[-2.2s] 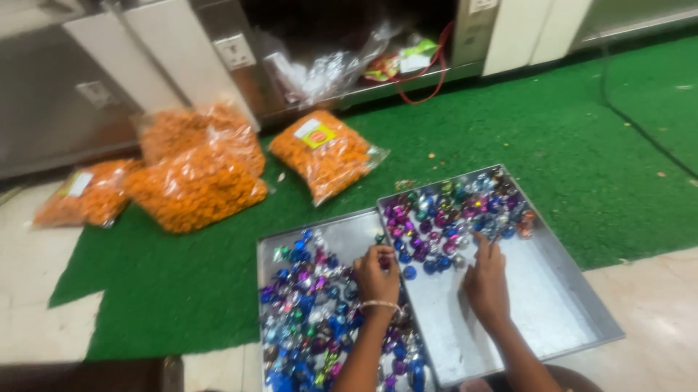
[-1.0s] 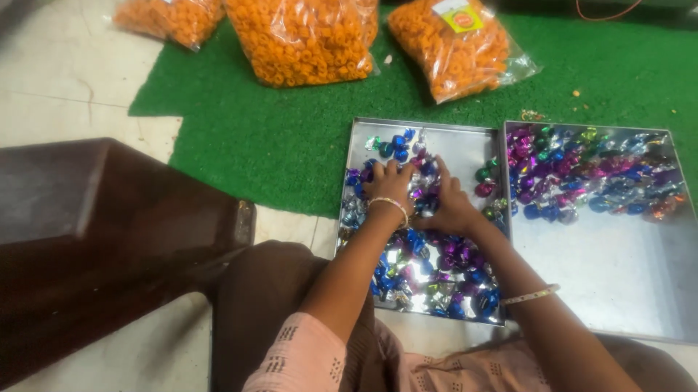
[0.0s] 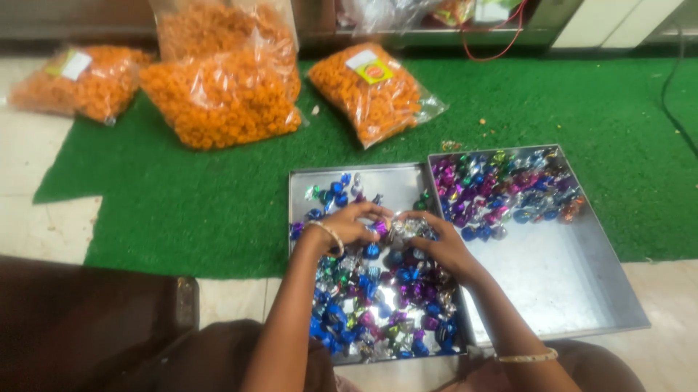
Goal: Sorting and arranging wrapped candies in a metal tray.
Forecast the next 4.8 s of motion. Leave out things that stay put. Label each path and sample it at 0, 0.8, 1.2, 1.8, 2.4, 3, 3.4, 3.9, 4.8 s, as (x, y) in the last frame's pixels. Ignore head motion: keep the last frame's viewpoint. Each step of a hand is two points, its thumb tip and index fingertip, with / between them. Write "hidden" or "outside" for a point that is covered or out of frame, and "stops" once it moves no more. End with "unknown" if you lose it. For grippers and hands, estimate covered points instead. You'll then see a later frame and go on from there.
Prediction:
purple foil candy: (378, 229) (383, 233) (401, 224) (504, 244) (534, 213) (527, 220) stops
silver foil candy: (409, 229) (406, 232) (445, 222) (527, 226) (519, 225) (512, 224) stops
left hand: (379, 240)/(391, 217) (385, 249)/(398, 227) (412, 234)/(421, 220) (518, 250)/(536, 237) (562, 221)/(558, 190) (462, 153)/(458, 144) (399, 222)/(397, 211) (393, 248)/(392, 233) (420, 238)/(421, 219)
right hand: (407, 244)/(402, 218) (404, 243)/(404, 228) (452, 225)/(455, 214) (536, 223)/(545, 212) (553, 230)/(566, 203) (548, 225)/(559, 212) (520, 210)/(528, 193) (431, 246)/(414, 234) (435, 242)/(438, 204)

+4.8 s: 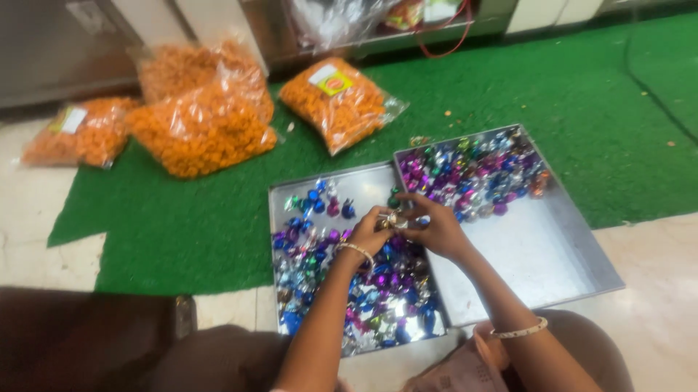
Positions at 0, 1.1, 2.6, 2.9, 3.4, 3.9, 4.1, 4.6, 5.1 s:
bronze foil candy: (387, 221) (494, 211) (534, 203) stops
purple foil candy: hidden hidden hidden hidden hidden (335, 233) (335, 233) (356, 234) (407, 188)
silver foil candy: hidden hidden hidden hidden hidden (313, 236) (322, 235) (344, 232) (348, 201)
left hand: (393, 231)/(392, 214) (513, 221)/(519, 204) (513, 208)/(530, 179) (490, 181)/(502, 162) (350, 210)/(354, 193) (329, 246)/(312, 229) (334, 260)/(318, 223) (348, 241)/(343, 223) (361, 195)/(352, 200)
right hand: (400, 231)/(398, 196) (528, 206)/(538, 193) (548, 204)/(560, 185) (530, 205)/(565, 186) (433, 197)/(436, 174) (344, 263)/(336, 224) (345, 266)/(332, 224) (354, 246)/(346, 228) (401, 195)/(397, 178)

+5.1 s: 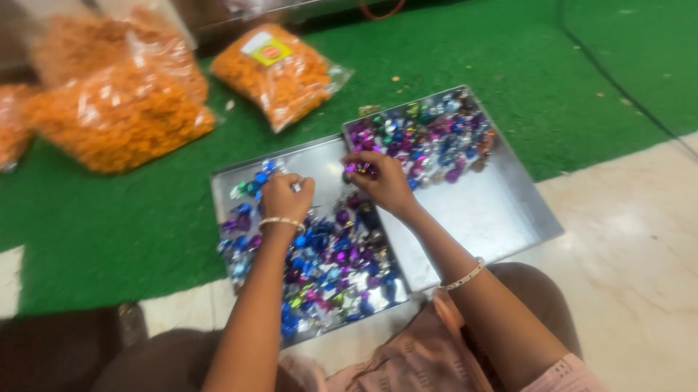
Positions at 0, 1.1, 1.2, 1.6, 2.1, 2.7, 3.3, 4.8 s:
purple foil candy: (356, 169) hidden hidden hidden (497, 164) stops
silver foil candy: (297, 187) (469, 195) (472, 196) (473, 199) (432, 194) (410, 200) (389, 205) (406, 208)
left hand: (309, 180)/(301, 186) (486, 201)/(479, 201) (485, 203)/(481, 201) (483, 203)/(486, 199) (436, 199)/(431, 192) (378, 189)/(378, 191) (380, 194)/(388, 185) (383, 174)/(379, 165)
right hand: (349, 177)/(344, 159) (518, 165)/(512, 155) (516, 168)/(508, 157) (520, 161)/(511, 149) (442, 202)/(437, 185) (399, 216)/(396, 212) (394, 214)/(390, 194) (385, 188)/(383, 164)

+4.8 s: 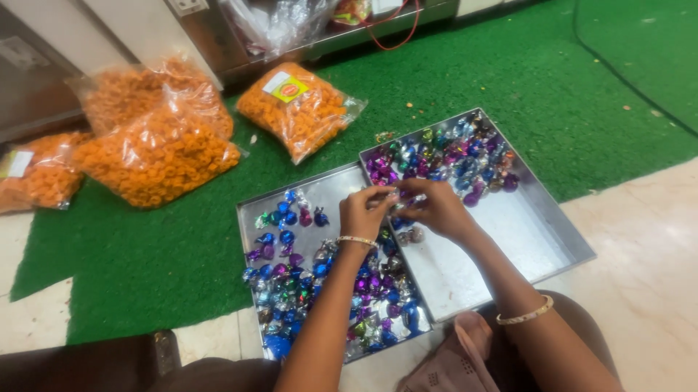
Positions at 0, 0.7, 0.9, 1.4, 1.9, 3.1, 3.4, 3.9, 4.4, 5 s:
blue foil candy: hidden hidden (295, 219) (295, 219) (293, 226) (350, 218) (347, 198) (365, 234) (452, 196) (453, 219)
left hand: (396, 197)/(392, 189) (308, 231)/(308, 217) (287, 238)/(284, 217) (297, 248)/(265, 203) (304, 258)/(284, 214) (339, 238)/(333, 205) (342, 214)/(339, 186) (367, 252)/(364, 220) (384, 260)/(379, 234) (386, 258)/(382, 248)
right hand: (398, 212)/(395, 188) (440, 234)/(434, 217) (431, 231)/(433, 213) (329, 220)/(322, 179) (304, 247)/(291, 207) (348, 236)/(343, 208) (349, 213)/(350, 193) (371, 230)/(373, 224) (454, 195)/(463, 189) (457, 219)/(459, 210)

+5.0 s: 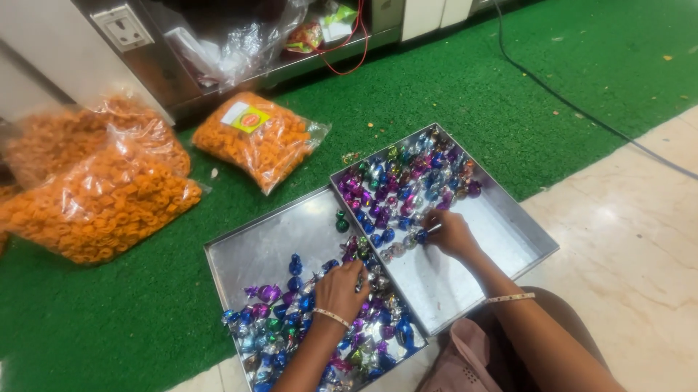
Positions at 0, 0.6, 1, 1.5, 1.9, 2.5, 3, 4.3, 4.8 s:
silver foil candy: hidden (347, 250) (349, 244) (436, 206) (444, 222) (439, 227) (433, 231) stops
green foil candy: hidden (340, 263) (322, 251) (351, 224) (408, 213) (436, 205) (457, 222) hidden (443, 228)
green foil candy: hidden hidden hidden hidden hidden hidden hidden (441, 200) (461, 215)
left hand: (367, 286)/(361, 276) (365, 272)/(345, 246) (347, 260)/(320, 230) (365, 216)/(367, 212) (423, 222)/(417, 196) (451, 217)/(435, 190) (339, 203)/(343, 202) (444, 206)/(441, 191) (378, 199)/(377, 195)
right hand: (426, 236)/(426, 227) (356, 246)/(350, 233) (351, 253)/(348, 247) (433, 209)/(437, 204) (435, 225)/(432, 214) (438, 225)/(438, 198) (446, 230)/(445, 216) (440, 215)/(444, 189) (458, 222)/(463, 212)

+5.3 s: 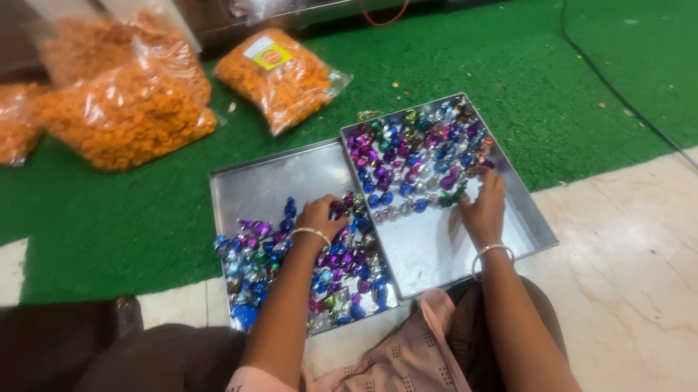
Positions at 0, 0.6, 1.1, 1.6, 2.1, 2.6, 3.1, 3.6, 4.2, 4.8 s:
dark purple foil candy: hidden hidden hidden (336, 214) (350, 192) (461, 158) (491, 182) hidden hidden hidden
magenta foil candy: hidden hidden hidden hidden (337, 209) (333, 196) (372, 150) (469, 161) (506, 165) hidden
blue foil candy: hidden hidden (327, 218) (326, 219) (342, 203) (358, 186) (376, 168) (422, 168) (475, 168) (486, 174)
left hand: (347, 221)/(341, 201) (332, 227)/(335, 217) (336, 235)/(324, 205) (335, 233)/(328, 212) (337, 228)/(332, 203) (329, 201)/(333, 188) (371, 150)/(370, 148) (471, 168)/(464, 164) (475, 174)/(480, 163) (478, 178)/(485, 168)
right hand: (462, 197)/(475, 171) (346, 225)/(332, 211) (337, 229)/(319, 202) (336, 225)/(330, 206) (345, 194)/(347, 187) (444, 163)/(450, 152) (476, 188)/(485, 174) (481, 182)/(486, 154) (508, 174)/(504, 163) (485, 186)/(492, 154)

